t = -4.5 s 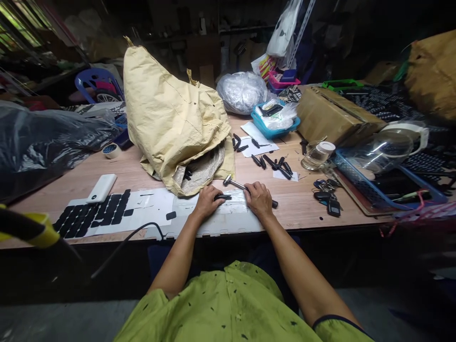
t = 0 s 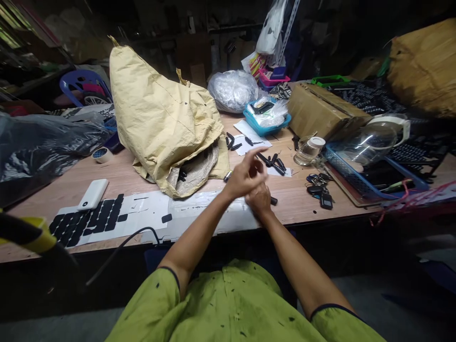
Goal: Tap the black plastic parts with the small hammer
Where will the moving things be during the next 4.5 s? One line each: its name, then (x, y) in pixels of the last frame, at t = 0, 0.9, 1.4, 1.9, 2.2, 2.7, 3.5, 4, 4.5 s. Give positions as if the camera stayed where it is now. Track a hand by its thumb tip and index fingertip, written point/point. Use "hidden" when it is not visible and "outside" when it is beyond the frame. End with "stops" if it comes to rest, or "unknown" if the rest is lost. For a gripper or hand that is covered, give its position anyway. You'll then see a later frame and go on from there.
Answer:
small hammer: (229, 177) (244, 187) (246, 184) (231, 201) (233, 200) (242, 186) (243, 183) stops
black plastic part: hidden (238, 162) (218, 196) (216, 196) (218, 196) (219, 197) (235, 255) hidden hidden
left hand: (265, 179)/(269, 159) (236, 169)/(238, 164) (217, 200)/(219, 194) (219, 199)/(221, 196) (220, 199)/(222, 195) (219, 199)/(221, 195) (235, 261)/(237, 256) (226, 254)/(229, 245) (225, 205)/(228, 203)
right hand: (244, 187)/(243, 182) (245, 188)/(243, 186) (248, 188)/(244, 184) (239, 209)/(231, 200) (241, 209)/(233, 201) (247, 192)/(242, 185) (246, 186)/(242, 181) stops

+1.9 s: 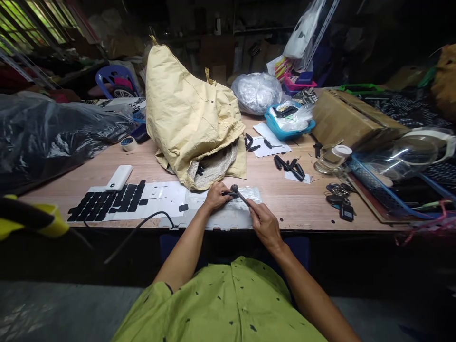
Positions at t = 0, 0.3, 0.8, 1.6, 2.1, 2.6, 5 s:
small hammer: (244, 199) (246, 200) (256, 187) (257, 184) stops
black plastic part: (229, 194) (231, 193) (232, 195) (242, 254) hidden hidden hidden
left hand: (231, 197)/(233, 194) (232, 197)/(234, 193) (231, 197)/(233, 194) (241, 260)/(243, 255) (232, 252)/(236, 244) (239, 203)/(241, 202) unknown
right hand: (251, 208)/(244, 199) (253, 209)/(246, 200) (260, 193)/(255, 186) (259, 187)/(256, 182) (259, 187)/(256, 183) (260, 187)/(257, 183) (261, 186)/(260, 181)

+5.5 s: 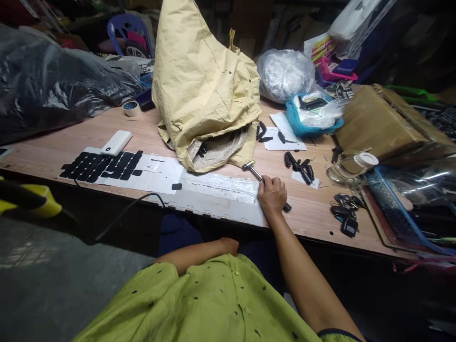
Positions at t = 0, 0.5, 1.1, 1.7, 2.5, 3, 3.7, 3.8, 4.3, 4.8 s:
small hammer: (261, 179) (264, 181) (264, 183) (262, 180) (243, 195) (239, 195) (261, 181) stops
black plastic part: hidden hidden hidden (215, 150) (227, 185) (227, 185) (229, 186) (231, 186) (233, 241) (224, 243)
left hand: (237, 260)/(240, 258) (216, 152)/(216, 152) (210, 152)/(203, 147) (214, 156)/(216, 151) (228, 188)/(229, 184) (229, 188)/(230, 185) (229, 188)/(230, 186) (229, 186)/(229, 185) (230, 244)/(234, 240) (226, 251)/(227, 249)
right hand: (262, 183)/(261, 178) (265, 184)/(264, 179) (266, 185)/(265, 182) (263, 184)/(262, 181) (246, 204)/(241, 198) (243, 204)/(238, 193) (262, 185)/(260, 179) stops

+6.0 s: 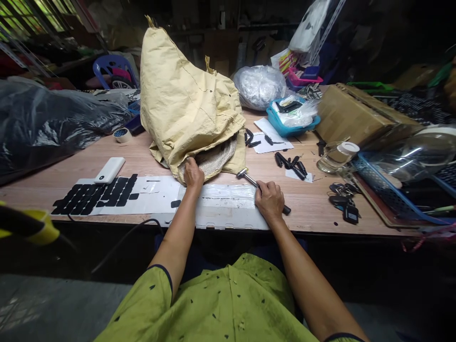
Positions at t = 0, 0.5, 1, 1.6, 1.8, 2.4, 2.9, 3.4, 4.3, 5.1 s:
small hammer: (256, 185) (257, 185) (258, 185) (239, 200) (246, 198) (265, 182) stops
black plastic part: hidden (222, 185) (225, 191) (223, 192) (226, 192) (226, 193) (252, 266) hidden hidden hidden
left hand: (196, 169)/(194, 160) (221, 187)/(224, 183) (226, 195)/(227, 191) (228, 196)/(228, 193) (228, 195)/(229, 193) (229, 196)/(227, 193) (247, 264)/(248, 258) unknown
right hand: (259, 189)/(255, 182) (259, 189)/(255, 182) (261, 189)/(257, 182) (246, 208)/(239, 199) (249, 207)/(242, 197) (266, 184)/(264, 179) stops

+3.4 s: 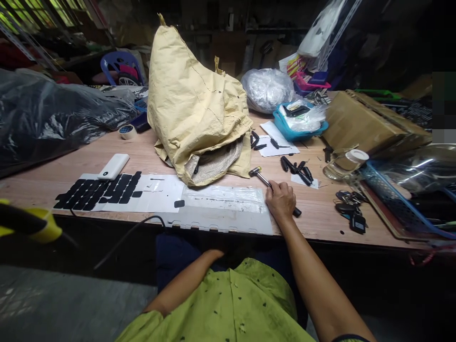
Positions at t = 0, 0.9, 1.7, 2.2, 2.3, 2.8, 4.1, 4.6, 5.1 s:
small hammer: (268, 185) (268, 184) (267, 186) (258, 196) (243, 203) (241, 204) (269, 189) stops
right hand: (269, 189)/(267, 183) (269, 189)/(267, 183) (269, 189)/(267, 183) (260, 202)/(255, 193) (250, 211)/(243, 200) (247, 215)/(239, 202) (271, 192)/(268, 186) stops

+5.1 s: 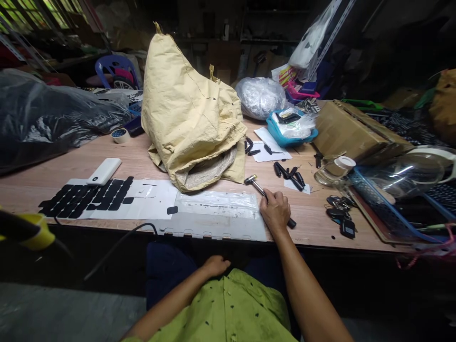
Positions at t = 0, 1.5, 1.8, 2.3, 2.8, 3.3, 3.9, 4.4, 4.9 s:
small hammer: (263, 194) (264, 193) (264, 193) (263, 193) (263, 194) (262, 193) (264, 192) (243, 225) (239, 225)
right hand: (265, 198)/(262, 190) (266, 198)/(263, 191) (266, 198)/(263, 191) (265, 199)/(262, 191) (264, 198)/(262, 191) (264, 198)/(262, 190) (265, 196)/(263, 192) (245, 236)/(240, 221) (240, 237)/(233, 219)

